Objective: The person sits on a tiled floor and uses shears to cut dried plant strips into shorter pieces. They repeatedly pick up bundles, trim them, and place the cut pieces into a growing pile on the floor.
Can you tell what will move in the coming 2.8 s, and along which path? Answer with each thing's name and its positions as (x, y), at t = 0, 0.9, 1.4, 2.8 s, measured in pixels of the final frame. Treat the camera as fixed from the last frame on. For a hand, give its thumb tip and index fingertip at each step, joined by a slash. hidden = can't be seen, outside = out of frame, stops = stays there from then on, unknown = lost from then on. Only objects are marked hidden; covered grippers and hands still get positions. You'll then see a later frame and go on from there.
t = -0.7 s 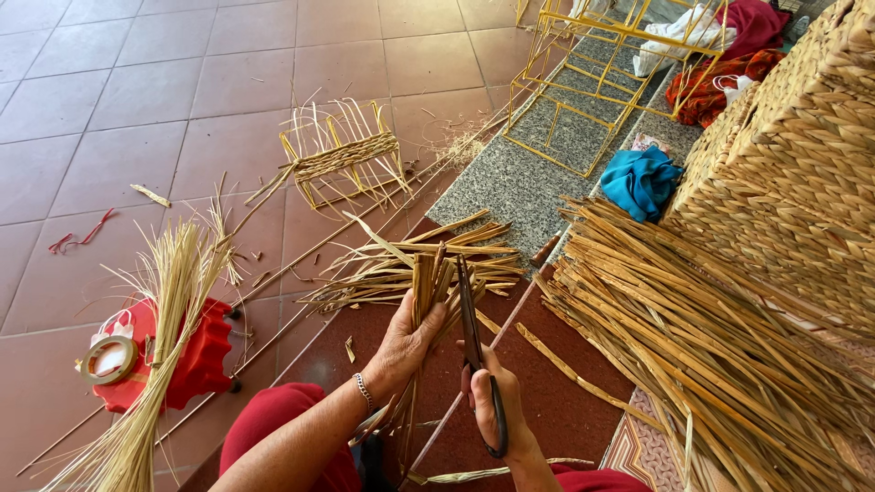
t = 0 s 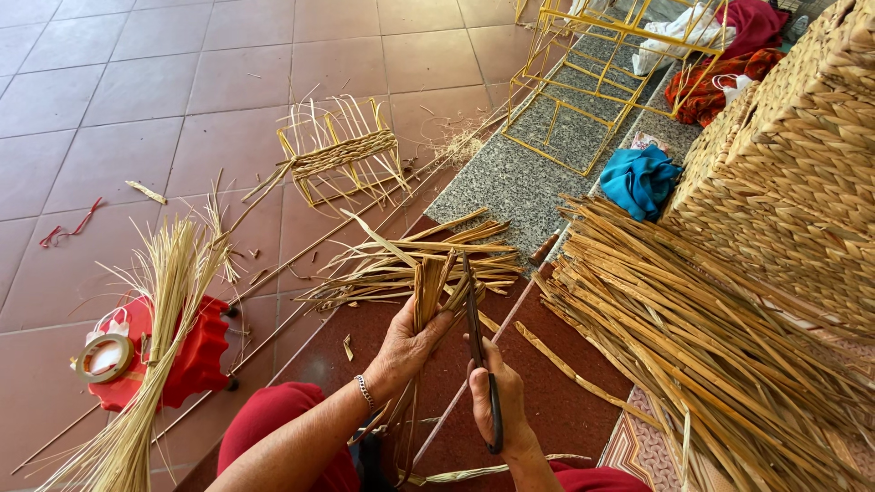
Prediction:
bundle of dried plant strips: (424, 312) (429, 316) (439, 324) (441, 319)
left hand: (449, 316)/(447, 312) (443, 311)/(446, 287) (457, 323)/(462, 304) (446, 310)/(454, 312)
right hand: (479, 366)/(472, 337) (480, 369)/(465, 343) (494, 359)/(473, 351) (481, 365)/(464, 358)

